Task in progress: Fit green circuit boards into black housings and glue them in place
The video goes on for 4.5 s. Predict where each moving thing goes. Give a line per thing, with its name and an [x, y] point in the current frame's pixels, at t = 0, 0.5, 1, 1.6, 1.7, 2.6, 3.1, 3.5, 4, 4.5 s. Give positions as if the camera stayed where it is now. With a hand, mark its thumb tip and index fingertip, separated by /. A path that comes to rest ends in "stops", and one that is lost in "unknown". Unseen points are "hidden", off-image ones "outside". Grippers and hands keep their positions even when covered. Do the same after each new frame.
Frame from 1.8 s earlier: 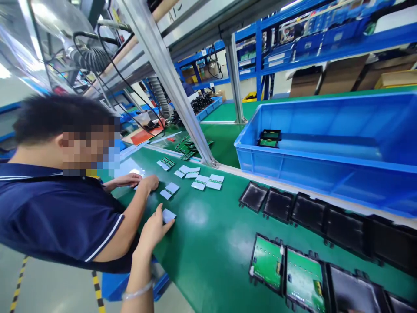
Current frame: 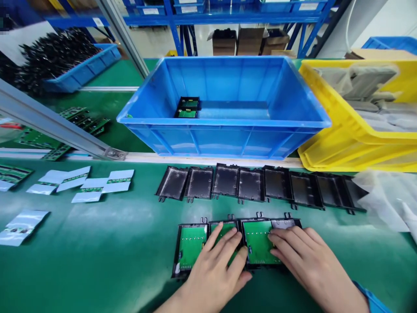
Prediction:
left hand: [249, 267]/[248, 251] [250, 266]/[253, 245] [252, 266]/[253, 245] [260, 267]/[256, 245] [260, 267]/[257, 245] [241, 240]/[259, 219] [241, 249]/[252, 226] [272, 278]/[262, 245] [265, 268]/[265, 256] [246, 249]/[255, 214]
right hand: [277, 248]/[268, 240] [274, 246]/[266, 239] [273, 244]/[266, 238] [277, 245]/[263, 237] [278, 246]/[263, 237] [277, 250]/[267, 246] [278, 250]/[269, 249] [279, 254]/[259, 232] [269, 259]/[257, 246] [274, 247]/[265, 238]

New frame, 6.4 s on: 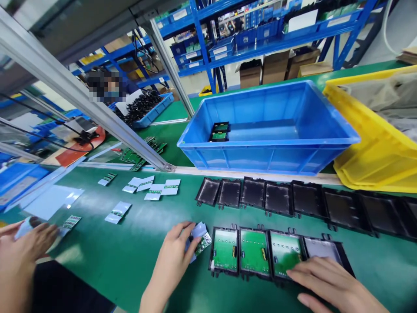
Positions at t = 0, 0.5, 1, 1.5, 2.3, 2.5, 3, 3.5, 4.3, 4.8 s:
green circuit board with pale blue pads: [197, 241] [198, 243] [197, 244] [197, 244] [196, 249] [195, 248] [192, 247] [192, 247] [188, 241] [187, 243]
left hand: [197, 236]/[197, 225] [195, 231]/[195, 234] [194, 232]/[196, 233] [194, 232]/[195, 236] [193, 245]/[197, 244] [194, 249]/[200, 246] [196, 263]/[203, 259] [198, 263]/[201, 259] [195, 251]/[195, 238] [194, 251]/[185, 230]

